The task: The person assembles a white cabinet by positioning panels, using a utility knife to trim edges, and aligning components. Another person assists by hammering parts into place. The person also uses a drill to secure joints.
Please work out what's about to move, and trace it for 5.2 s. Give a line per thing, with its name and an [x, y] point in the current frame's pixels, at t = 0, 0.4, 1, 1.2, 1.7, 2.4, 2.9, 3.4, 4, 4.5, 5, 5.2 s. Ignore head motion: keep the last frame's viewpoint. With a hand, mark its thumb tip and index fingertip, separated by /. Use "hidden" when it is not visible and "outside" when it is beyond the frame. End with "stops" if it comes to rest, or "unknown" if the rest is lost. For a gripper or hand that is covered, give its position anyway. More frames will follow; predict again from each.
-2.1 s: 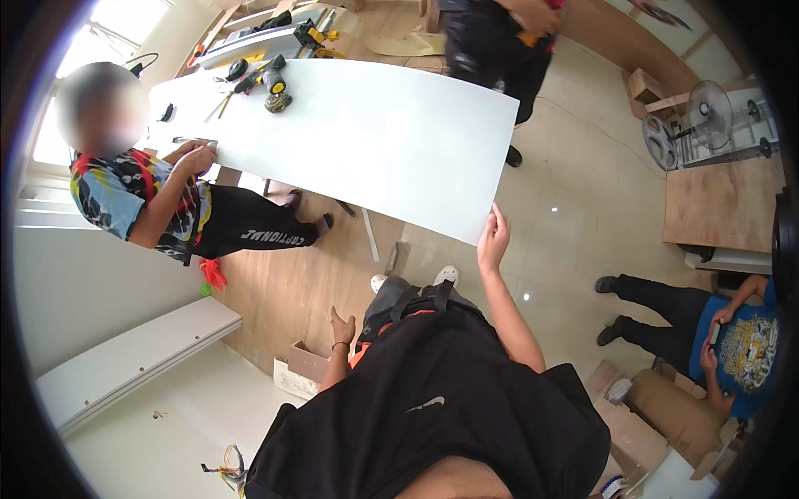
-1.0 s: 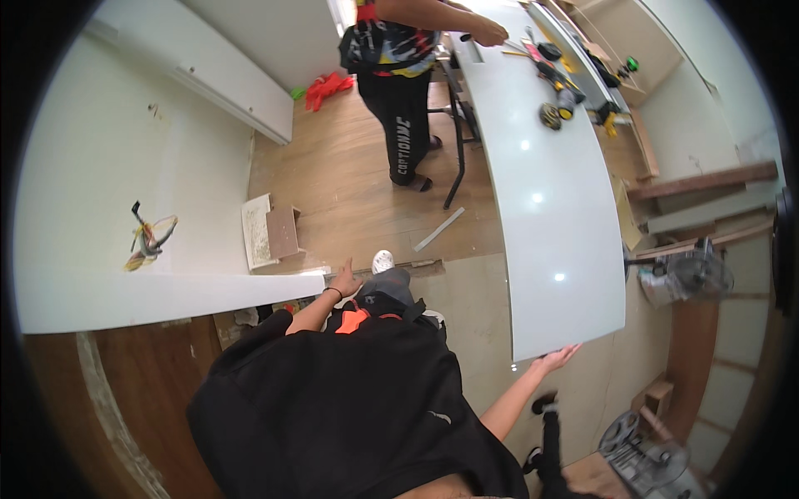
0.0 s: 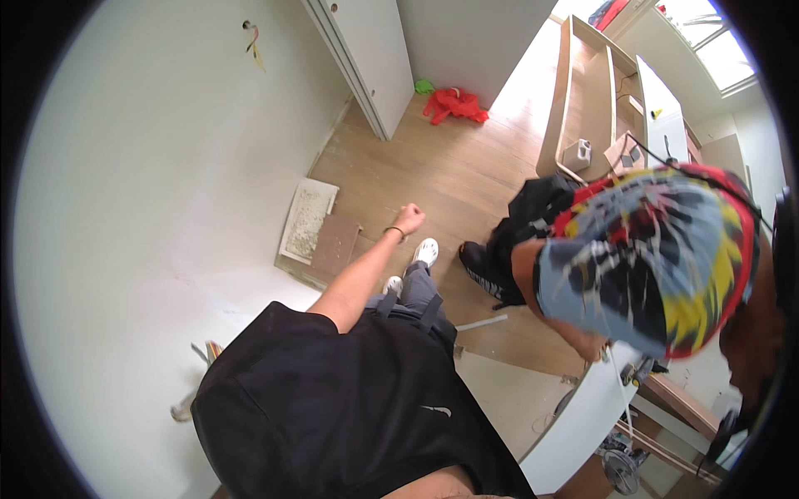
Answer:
yellow utility knife: [657, 114] [657, 114] [657, 114] [657, 114] [659, 115] [606, 34] outside outside outside outside outside outside
dark grey sandpaper piece: hidden hidden hidden hidden hidden outside outside outside outside outside [564, 25] [564, 26]
left hand: [422, 214]/[417, 213] [432, 166]/[427, 166] [458, 82]/[455, 82] [584, 46]/[595, 49] [651, 34]/[661, 37] [562, 53]/[557, 47] [549, 38]/[536, 31] [541, 29]/[533, 27] outside outside [562, 20]/[555, 29] [563, 22]/[553, 26]
right hand: [501, 375]/[492, 375] [491, 316]/[482, 319] [472, 200]/[467, 207] [539, 149]/[538, 154] [656, 117]/[663, 125] [606, 33]/[601, 40] outside outside outside outside outside outside

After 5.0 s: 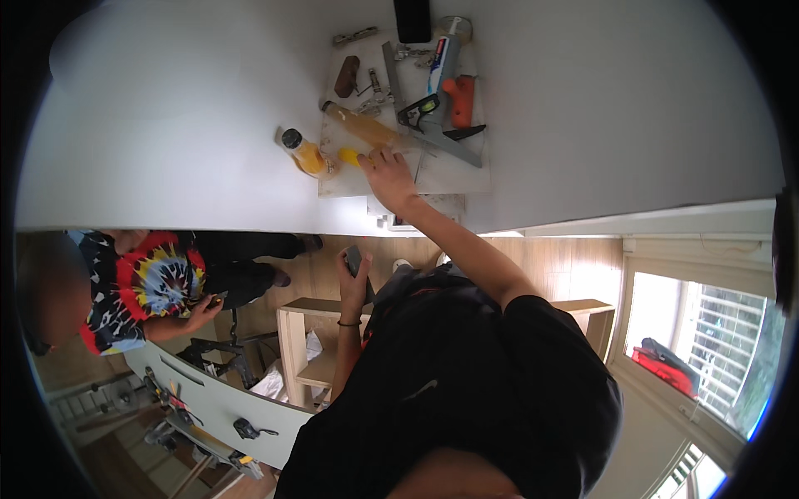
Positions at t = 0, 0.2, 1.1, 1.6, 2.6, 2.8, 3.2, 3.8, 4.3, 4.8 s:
dark grey sandpaper piece: [353, 259] [360, 262] [431, 268] [453, 326] [461, 326] [464, 325] [464, 326] [462, 318] [461, 313] [440, 325]
left hand: [366, 255]/[352, 249] [372, 259]/[361, 246] [443, 268]/[425, 268] [460, 320]/[453, 324] [469, 322]/[460, 327] [472, 321]/[465, 327] [472, 322]/[466, 327] [474, 307]/[472, 314] [466, 316]/[459, 320] [449, 323]/[444, 325]
right hand: [373, 174]/[363, 155] [370, 174]/[366, 153] [513, 233]/[507, 223] [515, 199]/[527, 178] [494, 181]/[571, 159] [491, 182]/[567, 160] [492, 184]/[563, 161] [494, 181]/[558, 157] [515, 209]/[543, 171] [558, 180]/[559, 174]

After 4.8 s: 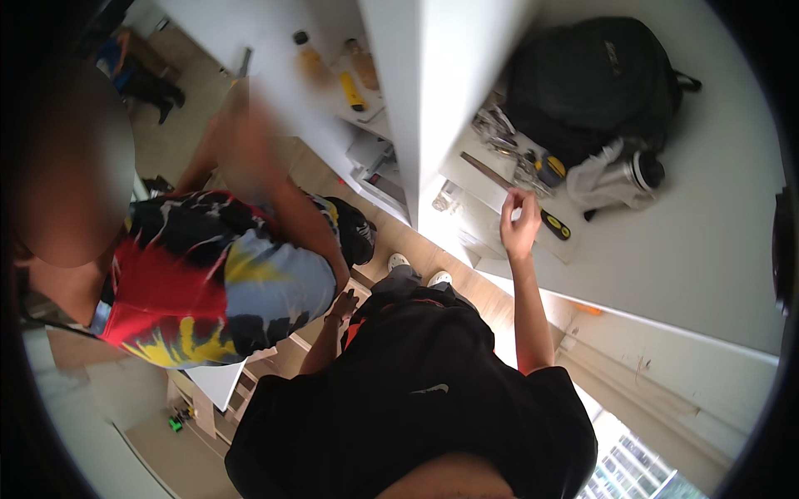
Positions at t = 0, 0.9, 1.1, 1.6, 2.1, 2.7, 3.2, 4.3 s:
dark grey sandpaper piece: [350, 296] hidden hidden [386, 310] [396, 294] hidden hidden hidden
left hand: [358, 301]/[354, 301] [398, 292]/[389, 293] [423, 287]/[407, 285] [395, 311]/[387, 316] [405, 298]/[398, 299] [403, 306]/[399, 305] [401, 297]/[397, 294] [390, 295]/[388, 300]
right hand: [507, 201]/[510, 195] [462, 283]/[465, 279] [500, 285]/[502, 278] [473, 271]/[473, 264] [470, 272]/[474, 266] [469, 274]/[471, 269] [434, 211]/[436, 201] unknown

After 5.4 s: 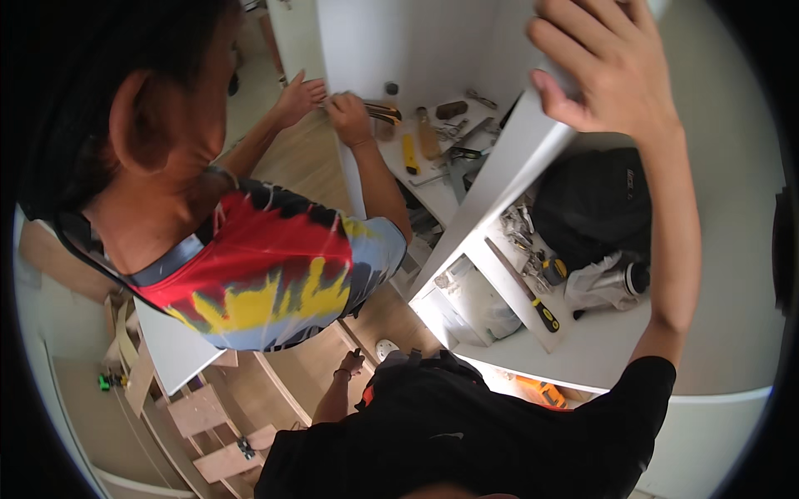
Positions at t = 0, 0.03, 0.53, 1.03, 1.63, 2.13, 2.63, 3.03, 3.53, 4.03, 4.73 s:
yellow utility knife: [409, 153] [409, 153] [409, 153] [409, 153] [409, 153] [409, 153] [409, 153] [407, 140] [399, 156] [404, 232] [432, 369]
dark grey sandpaper piece: [357, 354] [356, 356] [361, 349] [363, 345] [363, 356] [386, 309] hidden hidden hidden [409, 263] [418, 374]
left hand: [363, 356]/[358, 357] [363, 358]/[358, 359] [368, 353]/[362, 355] [370, 348]/[363, 348] [371, 360]/[364, 363] [394, 316]/[379, 302] [429, 177]/[422, 162] [424, 151]/[397, 145] [338, 84]/[332, 81] [413, 237]/[397, 242] [431, 368]/[426, 366]
right hand: [530, 65]/[551, 43] [532, 65]/[553, 44] [554, 62]/[550, 26] [546, 58]/[545, 29] [543, 63]/[548, 34] [547, 45]/[543, 19] [545, 40]/[543, 19] [543, 73]/[551, 47] [537, 72]/[545, 48] [524, 41]/[524, 25] [451, 346]/[442, 350]

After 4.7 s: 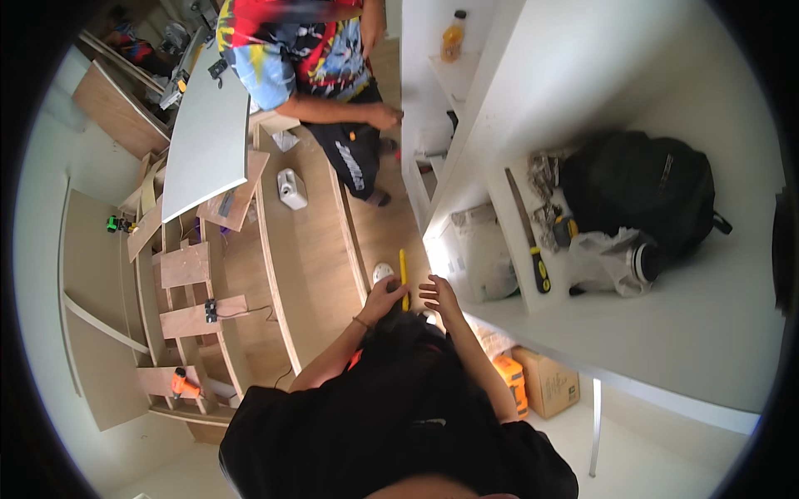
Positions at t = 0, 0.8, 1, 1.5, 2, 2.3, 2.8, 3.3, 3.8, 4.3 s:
yellow utility knife: [404, 279] [463, 339] [492, 348] [506, 370] [465, 264] [490, 196] [511, 261] [498, 247] [484, 200] [517, 212]
dark grey sandpaper piece: [392, 288] [474, 14] [482, 165] [422, 294] hidden hidden outside [475, 15] [459, 77] hidden
left hand: [407, 286]/[404, 285] [500, 22]/[473, 23] [514, 182]/[488, 170] [470, 276]/[466, 272] unknown
right hand: [435, 272]/[426, 276] [448, 296]/[455, 296] [474, 293]/[471, 286] [463, 299]/[470, 265] [457, 270]/[465, 240] [469, 251]/[482, 225] [467, 289]/[487, 261] [490, 283]/[489, 269] [481, 256]/[478, 251] [481, 250]/[489, 244]

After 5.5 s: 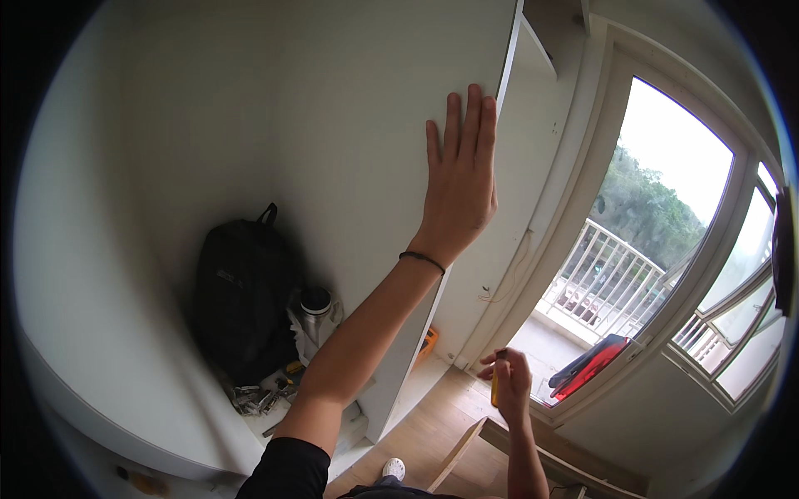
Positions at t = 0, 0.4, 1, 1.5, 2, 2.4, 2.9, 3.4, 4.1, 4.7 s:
yellow utility knife: [497, 384] [514, 300] [466, 342] [445, 312] [509, 277] outside hidden hidden outside hidden
left hand: [486, 157]/[486, 98] [471, 192]/[474, 141] [466, 321]/[459, 323] [436, 281]/[425, 296] [467, 189]/[437, 128] [472, 195]/[475, 132] [478, 195]/[482, 135] [462, 245]/[447, 183] [462, 259]/[445, 206] [441, 304]/[426, 264]
right hand: [500, 360]/[497, 351] [526, 264]/[522, 253] [450, 353]/[471, 331] [443, 333]/[454, 298] [501, 272]/[516, 244] outside outside outside outside outside

